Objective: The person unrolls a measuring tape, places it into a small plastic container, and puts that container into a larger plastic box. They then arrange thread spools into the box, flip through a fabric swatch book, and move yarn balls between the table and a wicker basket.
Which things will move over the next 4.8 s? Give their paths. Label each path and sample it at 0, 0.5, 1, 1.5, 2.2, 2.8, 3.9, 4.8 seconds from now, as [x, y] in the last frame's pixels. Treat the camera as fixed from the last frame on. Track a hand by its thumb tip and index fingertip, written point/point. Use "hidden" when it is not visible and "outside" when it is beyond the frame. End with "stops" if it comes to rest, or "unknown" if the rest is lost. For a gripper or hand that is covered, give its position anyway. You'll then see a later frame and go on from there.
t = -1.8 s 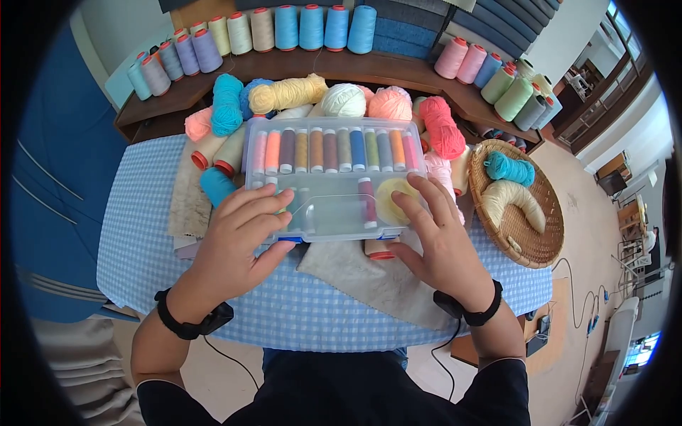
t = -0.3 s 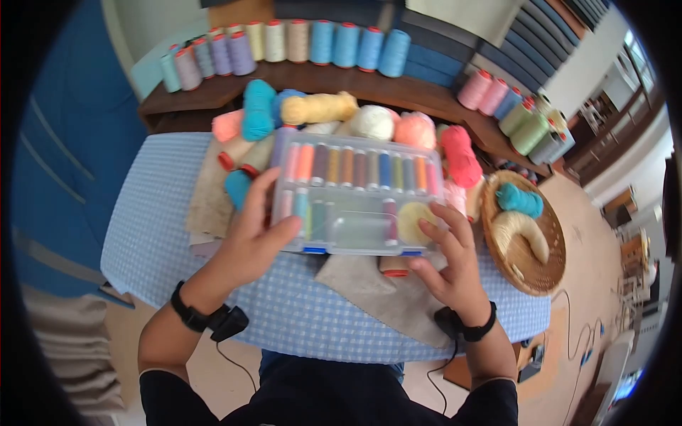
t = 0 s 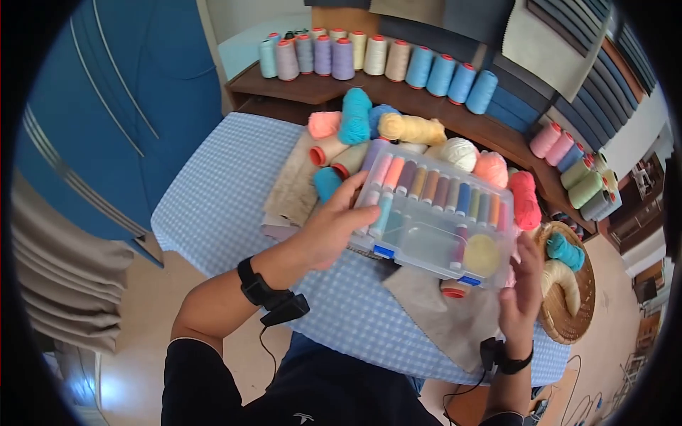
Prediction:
clear plastic thread box: [435, 216] [214, 176] [201, 196] [211, 194] stops
turquoise thread cone: [325, 183] [325, 183] [325, 183] [325, 183] [339, 192] [373, 194] stops
salmon pink thread cone: hidden [475, 213] [475, 213] [475, 213] [475, 213] [476, 213] [505, 167] [528, 130]
left hand: [374, 209]/[373, 174] [161, 170]/[176, 161] [164, 184]/[171, 179] [318, 184]/[312, 167] [340, 191]/[337, 164] [372, 200]/[375, 170] [370, 204]/[374, 179] [372, 208]/[376, 184]
right hand: [503, 289]/[519, 245] [512, 270]/[515, 246] [495, 271]/[499, 256] [476, 282]/[483, 264] [473, 283]/[477, 265] [484, 211]/[497, 210] [512, 162]/[519, 136] [529, 122]/[535, 105]

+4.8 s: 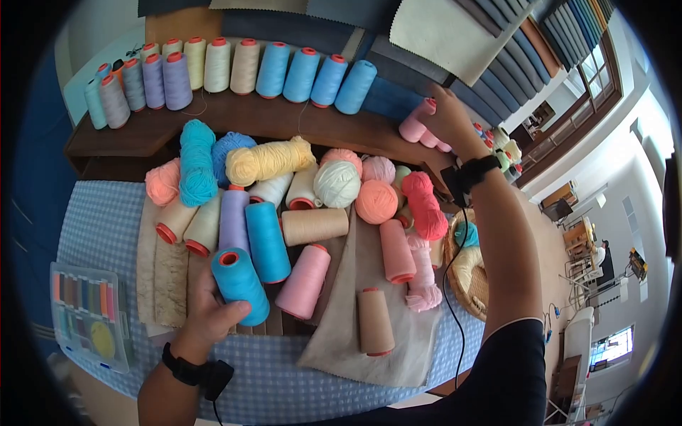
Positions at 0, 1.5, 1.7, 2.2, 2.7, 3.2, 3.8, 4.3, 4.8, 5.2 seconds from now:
turquoise thread cone: [267, 242] [267, 242] [267, 242] [267, 242] [267, 242] [267, 242] [267, 242] [267, 242] [270, 254] [304, 235]
salmon pink thread cone: [396, 250] [397, 114] stops
light pink thread cone: [304, 281] [304, 281] [304, 281] [302, 283] [303, 292] [460, 149] [374, 106] [369, 110] [377, 104] [377, 104]
right hand: [419, 116]/[426, 94] [399, 112]/[413, 90] [399, 114]/[414, 91] [317, 279]/[331, 251] [316, 292]/[325, 260] [466, 139]/[482, 132] [378, 99]/[385, 78] [354, 106]/[367, 76] [257, 251]/[259, 209] [310, 234]/[318, 201]

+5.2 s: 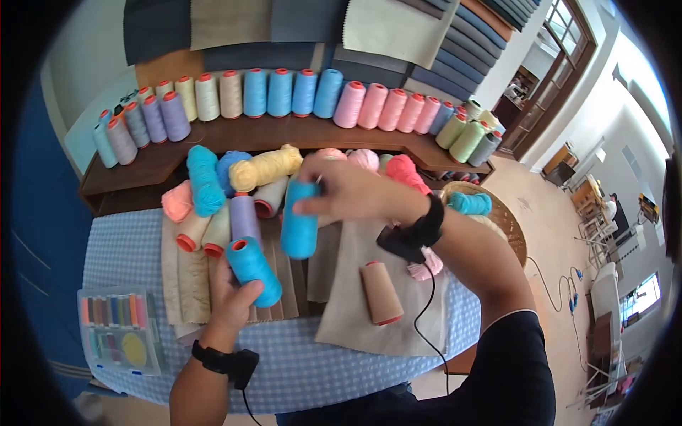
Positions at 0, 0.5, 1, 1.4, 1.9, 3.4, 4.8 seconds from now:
turquoise thread cone: [254, 272] [260, 271] [272, 269] [275, 268] [262, 257] [217, 105] [217, 105]
turquoise thread cone: [300, 218] [351, 124] [205, 115] [192, 114] [191, 108] stops
beige thread cone: [311, 216] [311, 216] [311, 216] [311, 216] [311, 216] [311, 216] [241, 256]
left hand: [259, 284]/[250, 246] [263, 284]/[253, 246] [265, 283]/[250, 245] [261, 281]/[249, 246] [239, 267]/[237, 235] [252, 267]/[253, 253] [193, 256]/[218, 246]
right hand: [304, 214]/[307, 188] [352, 113]/[366, 95] [199, 111]/[213, 83] [186, 114]/[197, 83] [183, 195]/[190, 179] [300, 199]/[292, 175] [236, 251]/[249, 212]

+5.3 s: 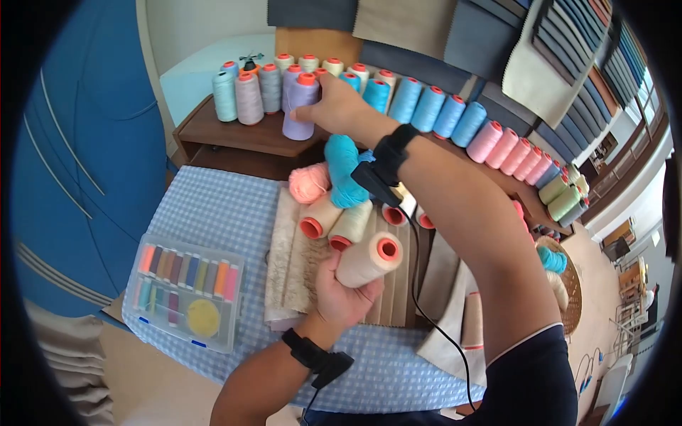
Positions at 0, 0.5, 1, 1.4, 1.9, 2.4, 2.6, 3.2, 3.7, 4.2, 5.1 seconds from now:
lavender thread cone: [300, 108] [276, 101] [266, 102] [266, 102] [266, 102] [267, 107] [272, 110] [408, 243] stops
beige thread cone: [368, 260] [382, 264] [373, 253] [363, 243] [324, 223] [328, 226] [326, 226] [320, 223] [328, 226] [342, 231] [338, 233]
tan thread cone: [473, 322] [473, 322] [473, 322] [473, 322] [473, 322] [473, 322] [473, 322] [473, 322] [479, 332] [337, 96] [271, 100]
left hand: [335, 246]/[364, 245] [331, 250]/[367, 247] [332, 245]/[368, 244] [326, 240]/[366, 236] [285, 233]/[321, 218] [289, 234]/[322, 222] [289, 233]/[320, 221] [306, 236]/[345, 227] [314, 237]/[352, 234] [308, 236]/[346, 230] [304, 235]/[339, 234]
right hand: [295, 117]/[315, 92] [271, 118]/[293, 103] [334, 137]/[329, 154] [364, 272]/[345, 231] [271, 93]/[281, 62] [265, 103]/[277, 81] [277, 105]/[293, 80] [433, 244]/[430, 218] [467, 325]/[474, 292] [336, 100]/[350, 64] [304, 147]/[319, 122]

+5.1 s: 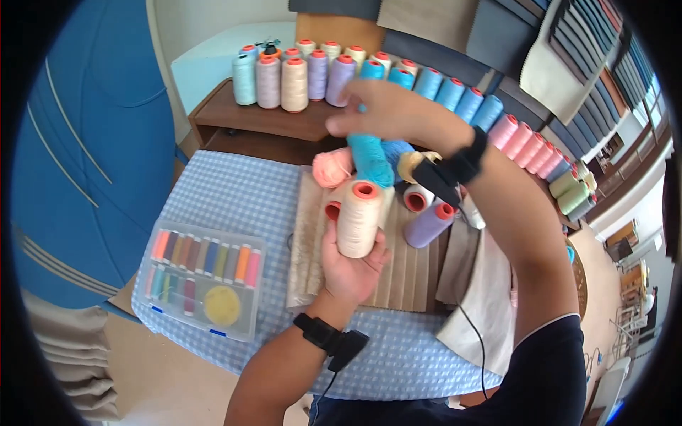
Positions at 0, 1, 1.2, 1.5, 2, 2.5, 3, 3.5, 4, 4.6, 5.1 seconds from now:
lavender thread cone: [428, 225] [319, 93] stops
beige thread cone: [359, 218] [360, 218] [360, 219] [358, 217] [369, 152] [350, 92] [348, 92] [348, 92] [382, 73] [421, 101] [421, 101]
left hand: [330, 219]/[367, 218] [329, 218]/[369, 222] [329, 219]/[369, 221] [330, 219]/[370, 217] [330, 219]/[378, 211] [339, 219]/[381, 216] [341, 220]/[383, 218] [344, 221]/[384, 219] [344, 220]/[385, 218] stops
right hand: [335, 130]/[347, 106] [318, 89]/[321, 68] [327, 86]/[319, 60] [342, 108]/[340, 94] [367, 167]/[368, 132] [342, 99]/[364, 82] [344, 103]/[367, 89] [341, 104]/[366, 92] [373, 85]/[388, 75] [415, 112]/[428, 108] [449, 152]/[453, 145]

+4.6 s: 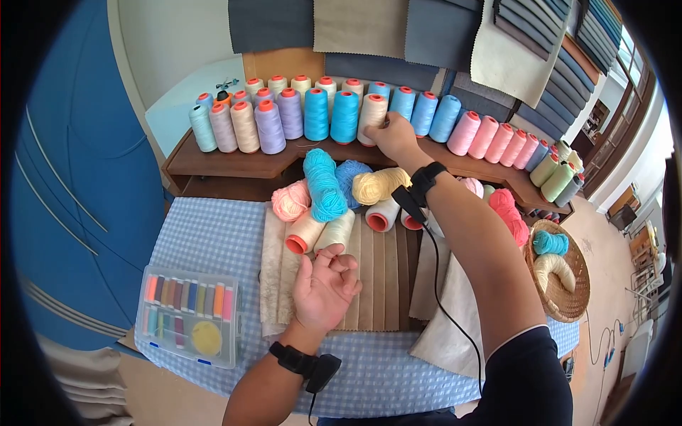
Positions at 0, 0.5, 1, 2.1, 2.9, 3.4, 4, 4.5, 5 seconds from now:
pale cream-green thread cone: [336, 231] [336, 231] [336, 231] [358, 245] [395, 123] stops
white thread cone: [413, 217] [413, 217] [418, 211] [364, 326] [365, 301] [362, 284] [423, 127] stops
left hand: [298, 255]/[339, 245] [301, 254]/[341, 247] [306, 253]/[347, 249] [366, 297]/[382, 296] [343, 264]/[364, 263] [320, 258]/[349, 245] [337, 265]/[350, 244] [310, 256]/[293, 232] [299, 245]/[282, 235]
right hand: [365, 131]/[381, 123] [402, 167]/[408, 157] [419, 209]/[415, 201] [347, 239]/[348, 238] [395, 136]/[413, 120] [362, 296]/[361, 253] [416, 133]/[434, 122] [398, 225]/[404, 198] [388, 221]/[394, 215]

